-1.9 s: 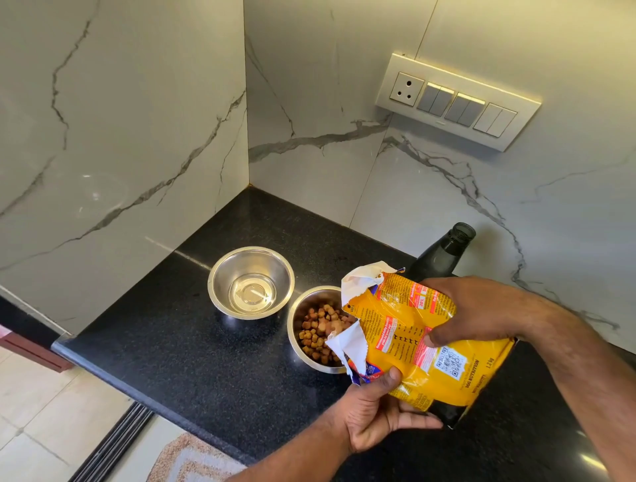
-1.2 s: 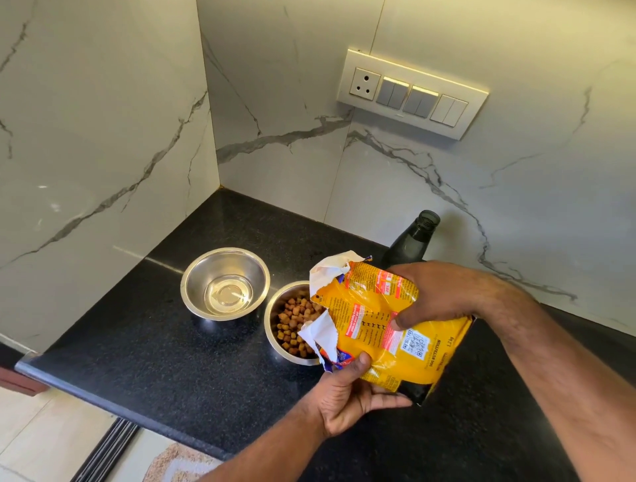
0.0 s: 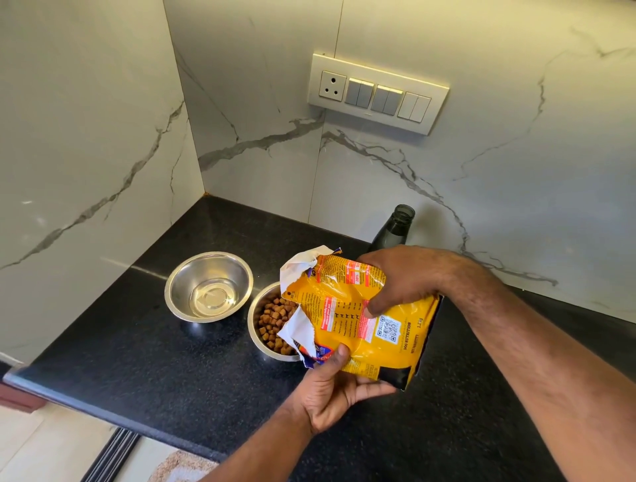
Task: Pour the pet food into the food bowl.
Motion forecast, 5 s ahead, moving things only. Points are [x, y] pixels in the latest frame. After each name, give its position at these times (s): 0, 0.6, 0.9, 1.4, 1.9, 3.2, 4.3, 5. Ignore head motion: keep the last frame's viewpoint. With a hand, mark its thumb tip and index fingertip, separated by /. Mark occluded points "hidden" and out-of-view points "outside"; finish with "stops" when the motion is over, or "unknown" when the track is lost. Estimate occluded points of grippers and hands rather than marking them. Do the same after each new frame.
yellow pet food bag: [356, 316] [352, 314] [353, 314] [352, 316] [354, 316] [365, 320] [373, 333] [400, 327]
left hand: [363, 357]/[366, 334] [357, 350]/[362, 332] [358, 348]/[360, 333] [359, 350]/[363, 335] [357, 345]/[361, 335] [364, 350]/[366, 337] [370, 367]/[357, 339] [387, 359]/[378, 304]
right hand: [365, 313]/[353, 274] [359, 310]/[347, 272] [360, 308]/[348, 272] [358, 309]/[347, 276] [358, 310]/[345, 275] [369, 314]/[359, 283] [393, 360]/[387, 304] [414, 368]/[432, 330]

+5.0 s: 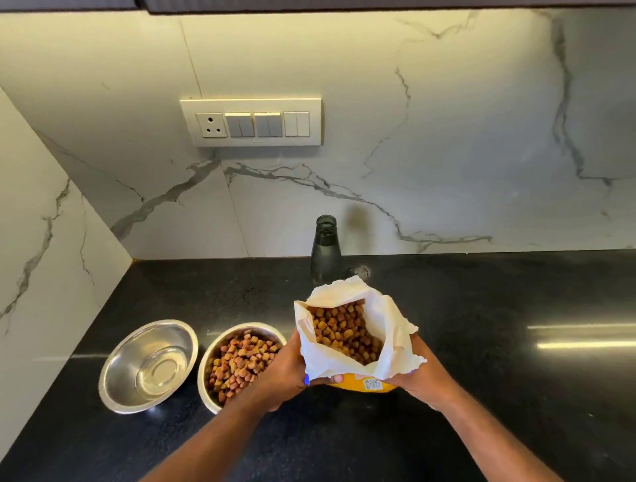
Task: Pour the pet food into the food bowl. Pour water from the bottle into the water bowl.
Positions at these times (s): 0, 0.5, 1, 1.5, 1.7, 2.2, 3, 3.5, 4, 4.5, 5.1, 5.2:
yellow pet food bag: [355, 336] [375, 334] [375, 332] [356, 316] stops
dark green water bottle: [326, 254] [326, 254] [326, 254] [326, 254] [326, 254] [326, 253] [306, 241] [247, 251] [203, 290] [194, 300] [191, 314] [192, 315]
left hand: [341, 379]/[322, 324] [358, 366]/[343, 309] [347, 367]/[336, 296] [305, 318]/[295, 268] [301, 299]/[284, 259] [290, 278]/[272, 255] [254, 294]/[228, 276] [171, 348]/[145, 325] [103, 392]/[76, 366] [129, 405]/[86, 362] [134, 412]/[104, 361] [135, 410]/[104, 362]
right hand: [366, 382]/[378, 333] [378, 378]/[393, 338] [387, 369]/[404, 309] [441, 308]/[406, 244] [360, 260]/[368, 220] [318, 268]/[326, 235] [299, 265]/[298, 231] [242, 281]/[238, 238] [192, 320]/[200, 274] [191, 330]/[188, 286] [200, 336]/[182, 296] [204, 335]/[183, 296]

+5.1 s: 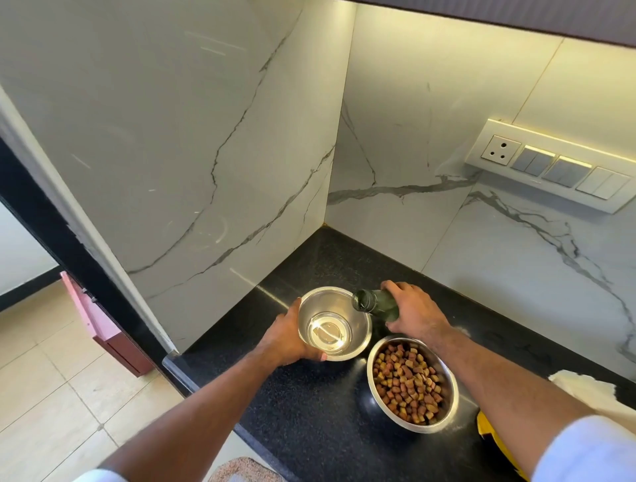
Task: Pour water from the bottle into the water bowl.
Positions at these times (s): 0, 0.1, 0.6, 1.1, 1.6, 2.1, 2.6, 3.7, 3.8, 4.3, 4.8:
dark green water bottle: [385, 304] [384, 305] [388, 306] [388, 305] [389, 305] [390, 305] [393, 305] stops
right hand: [384, 327]/[381, 283] [386, 328]/[382, 284] [390, 326]/[383, 285] [390, 326]/[383, 284] [391, 326]/[385, 285] [394, 326]/[386, 284] stops

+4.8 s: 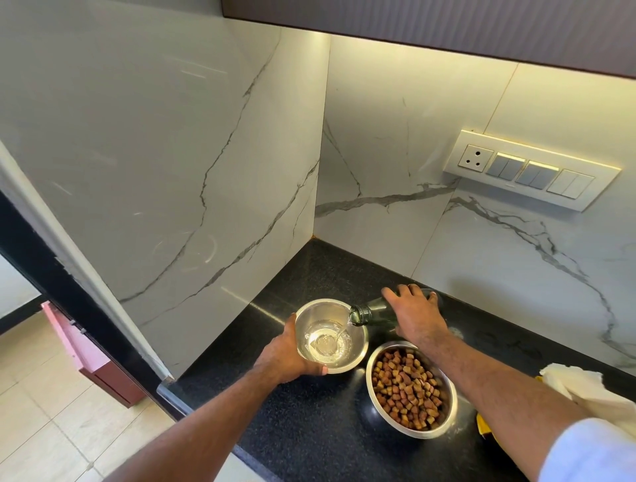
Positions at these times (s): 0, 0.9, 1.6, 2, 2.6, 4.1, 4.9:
left hand: [330, 371]/[301, 314] [319, 369]/[299, 312] [317, 364]/[292, 311] [317, 365]/[294, 312] [319, 365]/[294, 313] stops

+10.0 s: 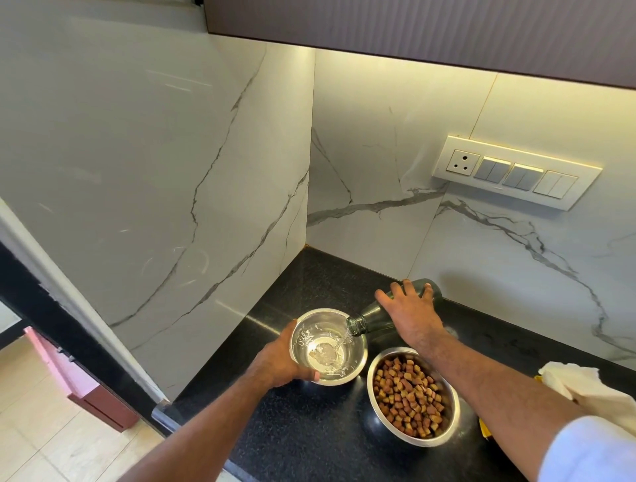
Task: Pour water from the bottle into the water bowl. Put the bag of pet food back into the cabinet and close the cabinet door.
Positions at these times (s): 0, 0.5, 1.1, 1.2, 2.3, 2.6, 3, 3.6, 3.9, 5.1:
dark green water bottle: [395, 309] [395, 309] [395, 308] [395, 308] [385, 311] [433, 303] [459, 310] [458, 313] [463, 308] [469, 361]
brown cabinet door labelled WS 19: [429, 33] [429, 33] [429, 33] [429, 33] [429, 33] [429, 33] [429, 33] [429, 33] [429, 33] outside
left hand: [322, 374]/[300, 319] [322, 376]/[299, 319] [323, 376]/[301, 320] [323, 375]/[300, 320] [318, 324]/[293, 292] [345, 309]/[329, 280] [383, 286]/[370, 265] [406, 285]/[396, 266] [408, 272]/[397, 252] [429, 52]/outside
right hand: [389, 335]/[378, 291] [388, 335]/[377, 289] [390, 336]/[378, 290] [391, 333]/[379, 289] [383, 334]/[388, 290] [407, 313]/[433, 290] [433, 314]/[463, 301] [434, 316]/[468, 305] [445, 295]/[491, 284] outside

